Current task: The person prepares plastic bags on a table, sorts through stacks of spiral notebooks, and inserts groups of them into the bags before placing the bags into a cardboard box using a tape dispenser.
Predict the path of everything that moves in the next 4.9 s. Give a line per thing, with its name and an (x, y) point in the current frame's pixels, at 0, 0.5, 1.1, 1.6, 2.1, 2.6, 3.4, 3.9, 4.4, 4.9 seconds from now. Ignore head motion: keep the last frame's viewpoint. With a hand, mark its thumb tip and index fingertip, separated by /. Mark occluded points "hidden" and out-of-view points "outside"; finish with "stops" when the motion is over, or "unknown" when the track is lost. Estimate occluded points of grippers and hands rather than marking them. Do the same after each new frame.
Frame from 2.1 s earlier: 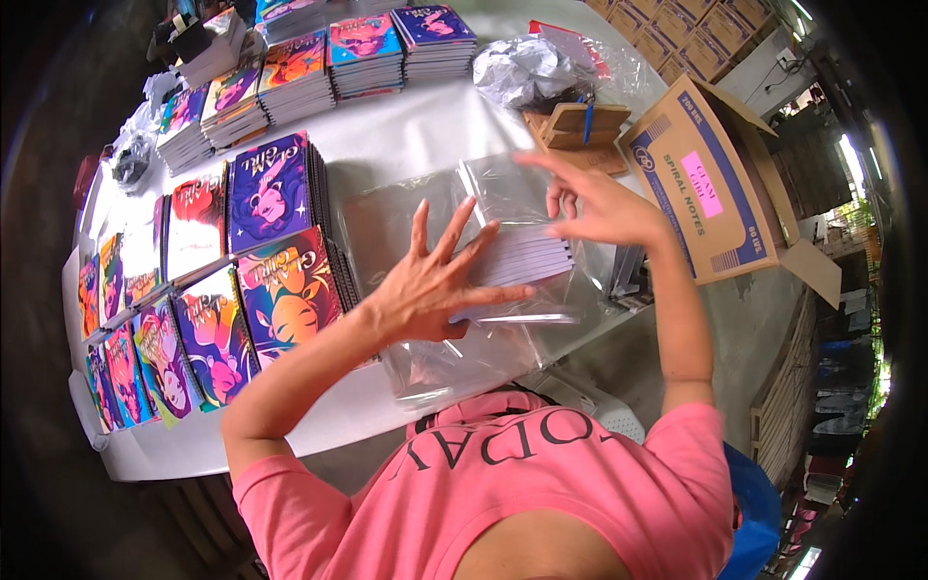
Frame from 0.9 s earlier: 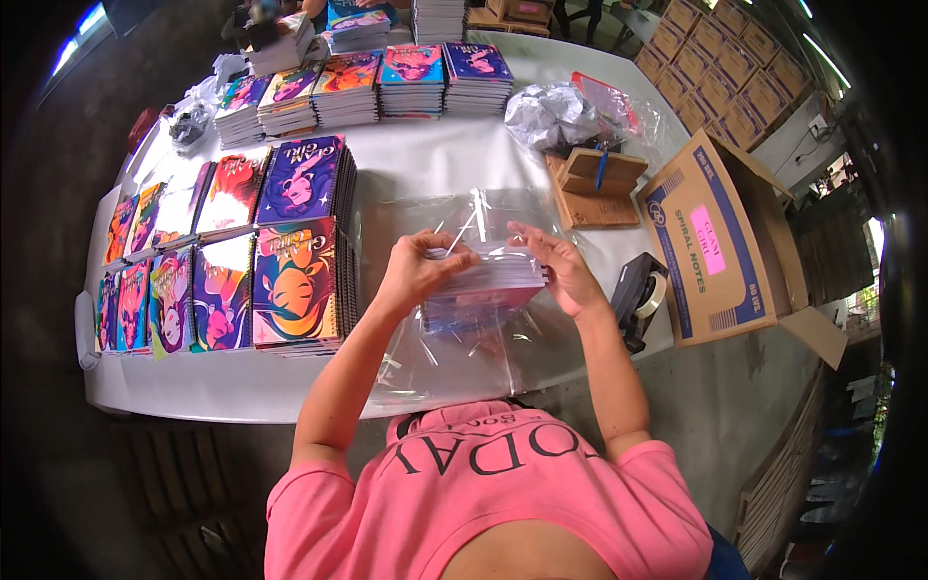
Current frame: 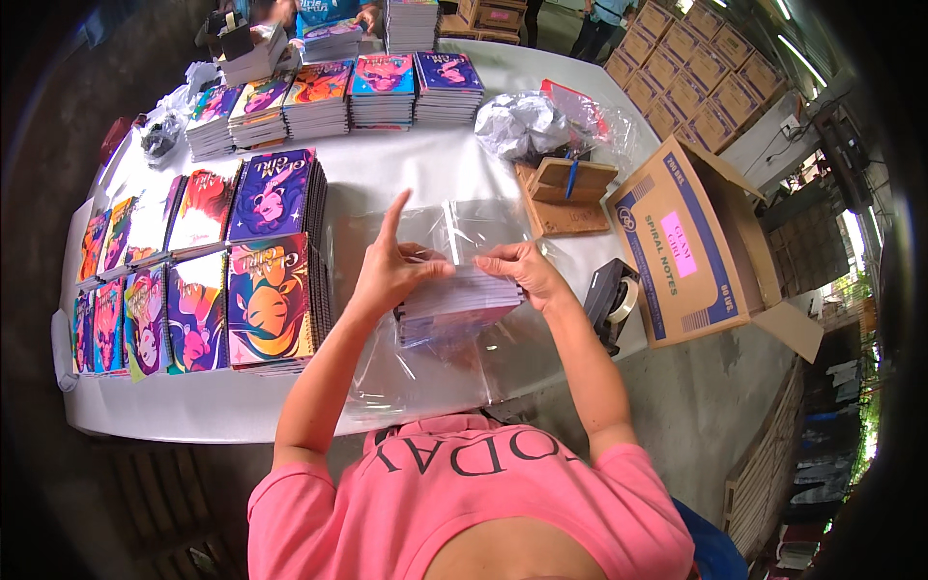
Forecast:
left hand: (448, 269)/(426, 224) (448, 277)/(445, 258) (442, 334)/(468, 325) (444, 336)/(465, 327) (450, 325)/(455, 327) (455, 324)/(460, 316) (505, 314)/(530, 240) (434, 350)/(409, 292) (379, 385)/(331, 327) (406, 360)/(391, 317)
right hand: (479, 267)/(474, 264) (480, 276)/(476, 267) (621, 342)/(634, 330) (629, 329)/(618, 332) (604, 369)/(608, 351) (527, 343)/(499, 362) (396, 383)/(390, 381) (492, 328)/(497, 280) (573, 310)/(595, 254) (511, 332)/(506, 296)

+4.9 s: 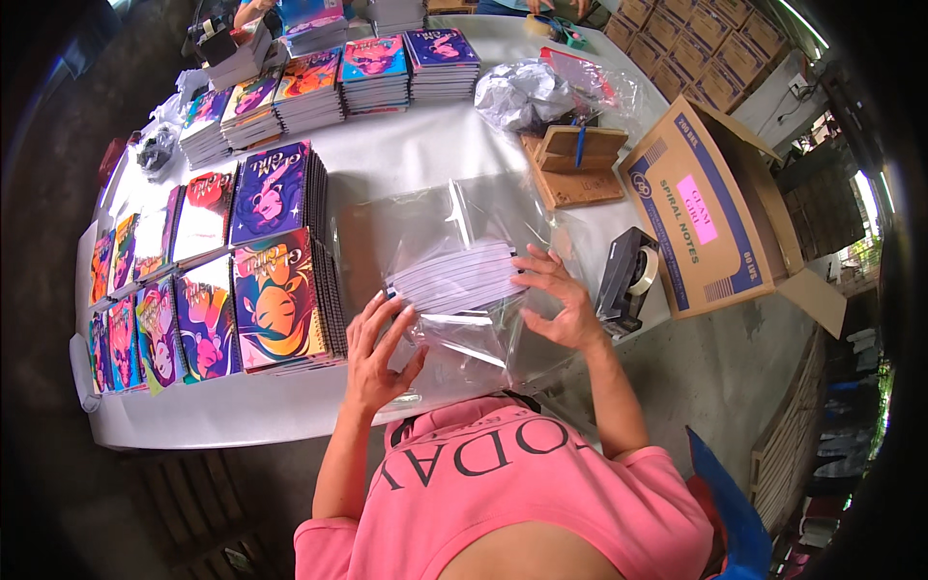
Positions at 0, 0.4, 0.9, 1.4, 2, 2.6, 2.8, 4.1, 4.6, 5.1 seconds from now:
plastic-wrapped bundle of spiral notebooks: (457, 281) (458, 281) (461, 275) (470, 286) (461, 286) (468, 300) (462, 283) (455, 294) stops
left hand: (418, 350)/(399, 307) (404, 370)/(418, 306) (416, 372)/(467, 293) (407, 360)/(480, 294) (403, 357)/(476, 296) (397, 349)/(476, 296) (399, 352)/(476, 293) (453, 286)/(440, 266) (446, 240)/(410, 181) (443, 257)/(435, 252)
right hand: (527, 312)/(519, 276) (513, 326)/(481, 305) (490, 261)/(472, 243) (658, 298)/(668, 292) (637, 323)/(636, 317) (477, 272)/(470, 183) (531, 275)/(507, 192) (478, 274)/(475, 257) (463, 252)/(470, 182) (465, 260)/(463, 238)

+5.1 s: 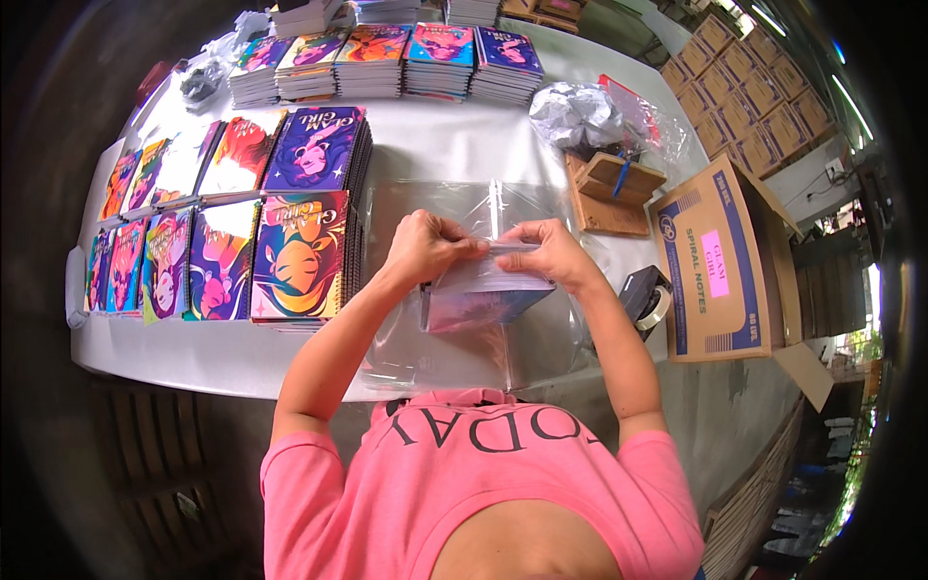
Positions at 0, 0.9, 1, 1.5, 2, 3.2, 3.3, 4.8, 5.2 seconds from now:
plastic-wrapped bundle of spiral notebooks: (486, 286) (485, 271) (489, 275) (492, 271) (489, 274) (505, 282) (506, 279) (475, 126) (482, 122)
left hand: (477, 250)/(470, 243) (461, 300)/(489, 291) (461, 300)/(489, 293) (460, 298)/(489, 287) (459, 299)/(487, 286) (477, 307)/(502, 267) (480, 311)/(504, 264) (525, 196)/(532, 151) (462, 302)/(460, 251)
right hand: (499, 258)/(499, 236) (561, 334)/(550, 311) (650, 339)/(662, 329) (646, 332)/(629, 331) (628, 365)/(636, 345) (491, 301)/(481, 326) (491, 303)/(480, 327) (660, 274)/(695, 260) (742, 241)/(765, 248)

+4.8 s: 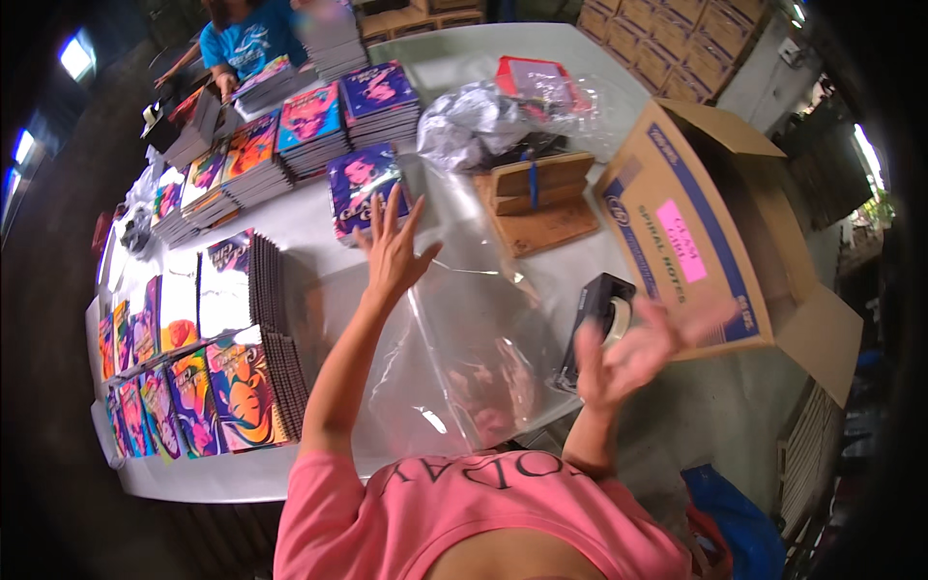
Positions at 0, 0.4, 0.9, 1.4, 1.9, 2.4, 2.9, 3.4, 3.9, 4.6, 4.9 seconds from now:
stack of assorted Glam Girl spiral notebooks: hidden hidden (245, 387) (245, 563) (185, 511) (172, 506) (155, 487) (155, 467) (146, 479) (150, 494) (163, 497)
left hand: (435, 252)/(423, 202) (386, 399)/(355, 363) (291, 556)/(254, 551) (205, 555)/(216, 530) (172, 530)/(170, 505) (172, 529)/(168, 505) (147, 503)/(139, 480) (157, 494)/(157, 473) (159, 513)/(152, 485) (167, 521)/(157, 490) (172, 529)/(163, 501)
right hand: (569, 339)/(619, 302) (671, 280)/(715, 279) (261, 432)/(232, 399) (233, 490)/(206, 475) (178, 453)/(163, 443) (182, 438)/(164, 423) (117, 446)/(107, 433) (157, 434)/(144, 420) (115, 479)/(103, 473) (146, 502)/(136, 495) (124, 445)/(113, 429)

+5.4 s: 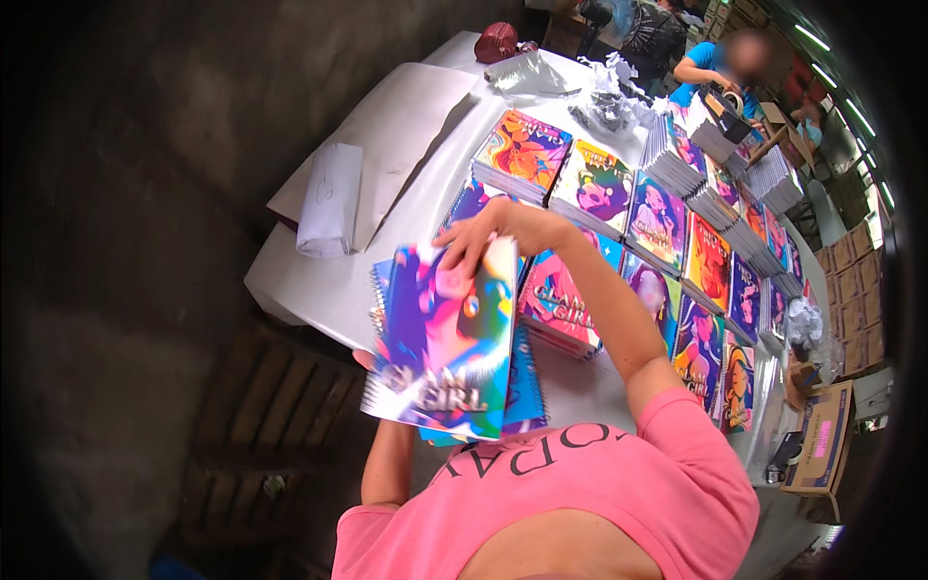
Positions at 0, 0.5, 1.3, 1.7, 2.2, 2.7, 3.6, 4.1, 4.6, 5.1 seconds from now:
stack of assorted Glam Girl spiral notebooks: (450, 345) (431, 307) (423, 302) (441, 278) (482, 291) (523, 317) (591, 362) (661, 409) (662, 399) (738, 397)
left hand: (388, 368)/(417, 318) (380, 343)/(400, 295) (375, 346)/(389, 298) (384, 311)/(415, 277) (421, 321)/(445, 283) unknown
right hand: (484, 269)/(460, 265) (523, 174)/(521, 155) (503, 193)/(506, 164) (531, 237)/(516, 216) (595, 213)/(593, 193) (619, 220)/(622, 188) (690, 271)/(695, 239) (745, 315)/(747, 304) (746, 317)/(746, 307) (737, 463)/(742, 444)

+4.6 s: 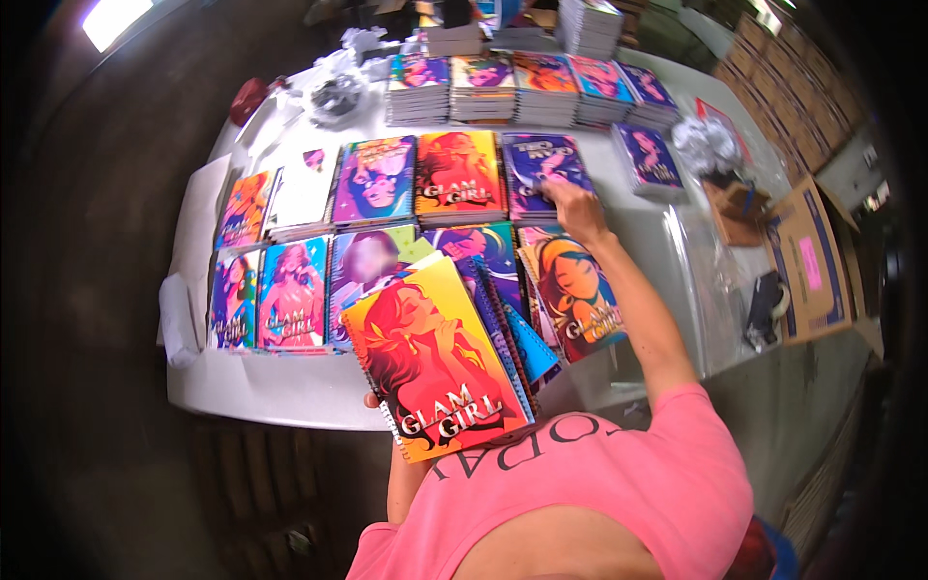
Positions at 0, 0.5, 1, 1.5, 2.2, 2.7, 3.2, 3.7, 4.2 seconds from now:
stack of assorted Glam Girl spiral notebooks: (438, 358) (538, 313) (702, 334) (703, 304) (689, 333) (726, 291) (804, 397) (800, 367) (793, 342)
clear plastic wrapping sheet: (682, 290) (682, 290) (682, 290) (682, 290) (682, 290) (682, 290) (682, 290) (700, 289) (679, 294)
left hand: (368, 376)/(397, 340) (452, 321)/(494, 301) (640, 298)/(645, 278) (702, 329)/(661, 277) (685, 349)/(655, 303) (735, 311)/(705, 273) (731, 323)/(728, 287) (715, 312)/(705, 273) (653, 307)/(635, 273)
right hand: (553, 193)/(547, 182) (562, 411)/(533, 391) (739, 344)/(747, 333) (719, 326)/(722, 272) (698, 336)/(702, 299) (707, 332)/(715, 301) (798, 417)/(794, 386) (797, 403)/(790, 371) (794, 370)/(782, 344)

